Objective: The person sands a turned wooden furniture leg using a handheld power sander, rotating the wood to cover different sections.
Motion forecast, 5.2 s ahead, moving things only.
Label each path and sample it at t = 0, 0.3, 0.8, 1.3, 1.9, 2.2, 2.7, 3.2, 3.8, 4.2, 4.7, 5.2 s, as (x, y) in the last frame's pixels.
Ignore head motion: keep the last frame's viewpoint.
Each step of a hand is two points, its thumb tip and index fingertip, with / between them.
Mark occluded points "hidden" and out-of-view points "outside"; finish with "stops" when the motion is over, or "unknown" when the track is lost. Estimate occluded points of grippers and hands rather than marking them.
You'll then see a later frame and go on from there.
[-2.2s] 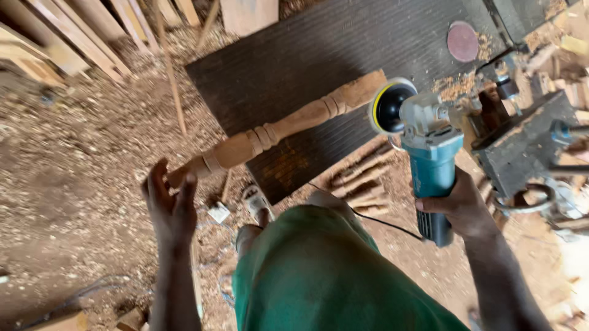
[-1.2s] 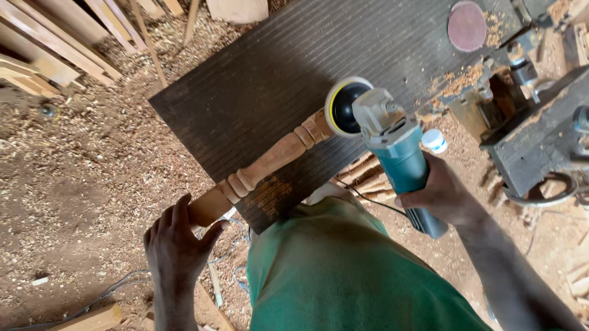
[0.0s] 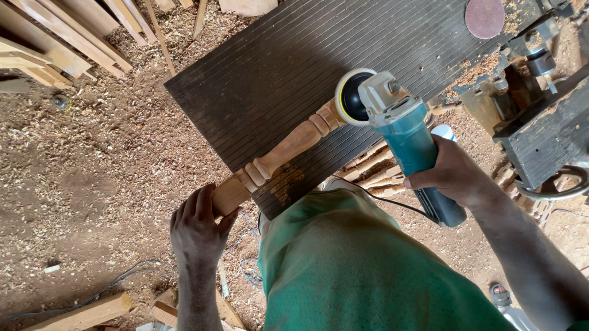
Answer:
teal handheld power sander: (405, 138) (397, 144) (410, 131) (419, 121) (429, 115) (392, 133) (417, 118) (440, 113) (445, 105) (439, 108) (439, 111) (458, 104)
left hand: (239, 204)/(211, 183) (240, 205)/(212, 185) (239, 206)/(212, 186) (239, 206)/(214, 186) (240, 206)/(214, 186) (239, 206)/(214, 186) (241, 205)/(214, 186) (240, 207)/(213, 188) (213, 219)/(196, 211) (216, 219)/(201, 211) (211, 217)/(200, 210) (208, 219)/(195, 215)
right hand: (407, 184)/(413, 156) (403, 190)/(403, 160) (412, 178)/(413, 153) (419, 167)/(418, 145) (425, 158)/(427, 140) (400, 177)/(400, 150) (417, 162)/(416, 141) (436, 151)/(438, 125) (441, 146)/(440, 122) (436, 148)/(435, 124) (437, 153)/(440, 124) (449, 149)/(449, 123)

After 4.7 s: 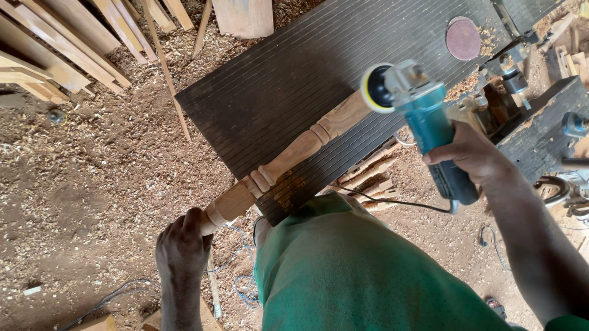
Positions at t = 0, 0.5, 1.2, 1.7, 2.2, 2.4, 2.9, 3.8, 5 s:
turned wooden furniture leg: (283, 163) (276, 164) (277, 162) (278, 163) (275, 163) (276, 158) (285, 145) (356, 91) (356, 100)
teal handheld power sander: (428, 121) (445, 115) (407, 131) (414, 127) (412, 125) (446, 105) (450, 115) (395, 159) (390, 166)
left hand: (208, 223)/(197, 216) (205, 225)/(193, 220) (224, 220)/(206, 207) (225, 221)/(207, 205) (225, 219)/(207, 205) (217, 225)/(194, 203) (217, 212)/(200, 214) (289, 178)/(272, 164) (298, 186)/(282, 168)
right hand: (427, 160)/(429, 134) (438, 156)/(437, 132) (412, 170)/(408, 150) (416, 166)/(415, 145) (413, 165)/(413, 142) (439, 144)/(438, 122) (442, 158)/(438, 134) (398, 203)/(393, 172) (392, 210)/(390, 178)

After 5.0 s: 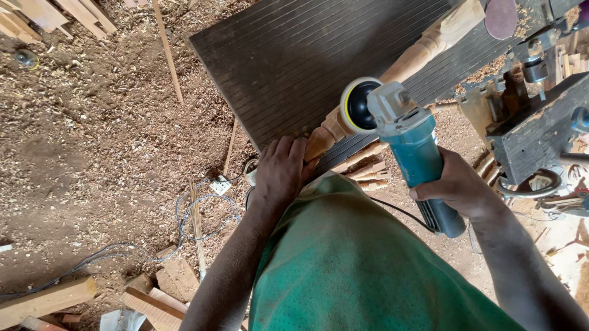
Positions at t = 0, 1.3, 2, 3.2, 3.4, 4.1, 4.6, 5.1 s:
teal handheld power sander: (414, 150) (411, 147) (407, 140) (419, 147) (407, 160) (426, 151) (421, 152) (409, 151)
right hand: (414, 194)/(410, 163) (410, 190)/(408, 162) (410, 184)/(409, 160) (416, 191)/(419, 161) (409, 203)/(407, 169) (420, 193)/(422, 166) (418, 194)/(418, 166) (407, 194)/(408, 162)

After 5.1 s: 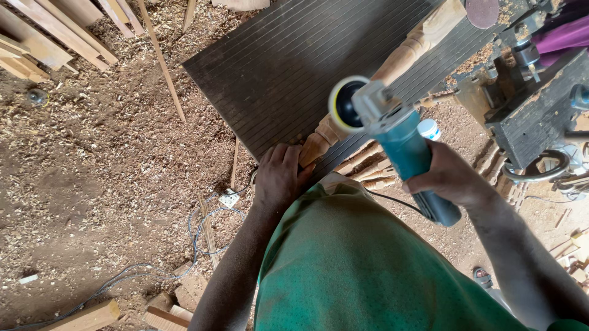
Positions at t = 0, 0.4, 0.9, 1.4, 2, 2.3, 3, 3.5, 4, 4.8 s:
turned wooden furniture leg: (385, 74) (387, 72) (381, 81) (376, 83) (381, 70) stops
teal handheld power sander: (404, 144) (409, 143) (461, 126) (466, 157) (407, 154) (407, 125) (453, 99) (329, 230) (380, 176) (417, 134)
left hand: (313, 167)/(298, 151) (314, 167)/(299, 150) (310, 167)/(296, 148) (314, 173)/(299, 164) (430, 175)/(423, 151) (432, 153)/(423, 133) (443, 210)/(413, 134) (368, 311)/(321, 263) (389, 293)/(360, 242) (248, 319)/(229, 325)
right hand: (406, 189)/(405, 156) (412, 184)/(409, 157) (449, 170)/(445, 133) (451, 201)/(448, 171) (407, 199)/(397, 166) (408, 181)/(401, 149) (443, 146)/(426, 122) (340, 274)/(326, 246) (381, 219)/(380, 208) (417, 168)/(406, 145)

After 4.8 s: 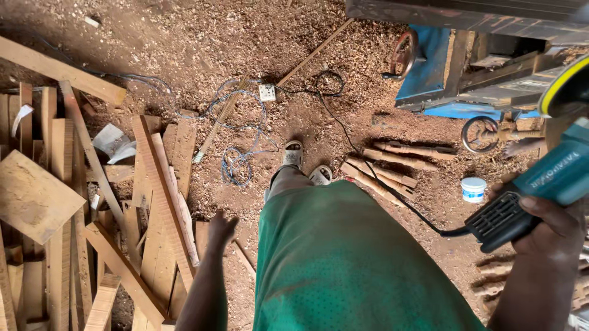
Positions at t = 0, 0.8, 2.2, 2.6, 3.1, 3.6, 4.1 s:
turned wooden furniture leg: (582, 98) (582, 98) (582, 98) (551, 78) (526, 93) (521, 94) (560, 89)
teal handheld power sander: (557, 175) outside hidden (391, 80) (403, 94) (402, 92) (405, 88)
left hand: (243, 213)/(225, 204) (465, 273)/(499, 221) (417, 79)/(406, 38) (415, 95)/(401, 58) (422, 108)/(401, 70) (419, 105)/(402, 79) (425, 103)/(405, 73)
right hand: (525, 203)/(531, 179) outside (548, 130)/outside (512, 123)/(569, 104) (491, 146)/(541, 117) (482, 145)/(531, 108) (523, 141)/outside

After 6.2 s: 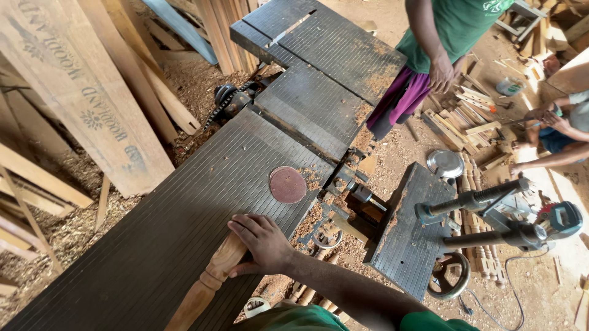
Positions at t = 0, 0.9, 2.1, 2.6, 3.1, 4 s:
turned wooden furniture leg: (184, 315) (211, 269) (210, 274) (193, 291) (193, 292) (177, 296)
right hand: (232, 279)/(231, 222) (254, 229)/(249, 191) (260, 230)/(250, 189) (247, 245)/(245, 195) (247, 248)/(242, 199) (247, 210)/(249, 192)

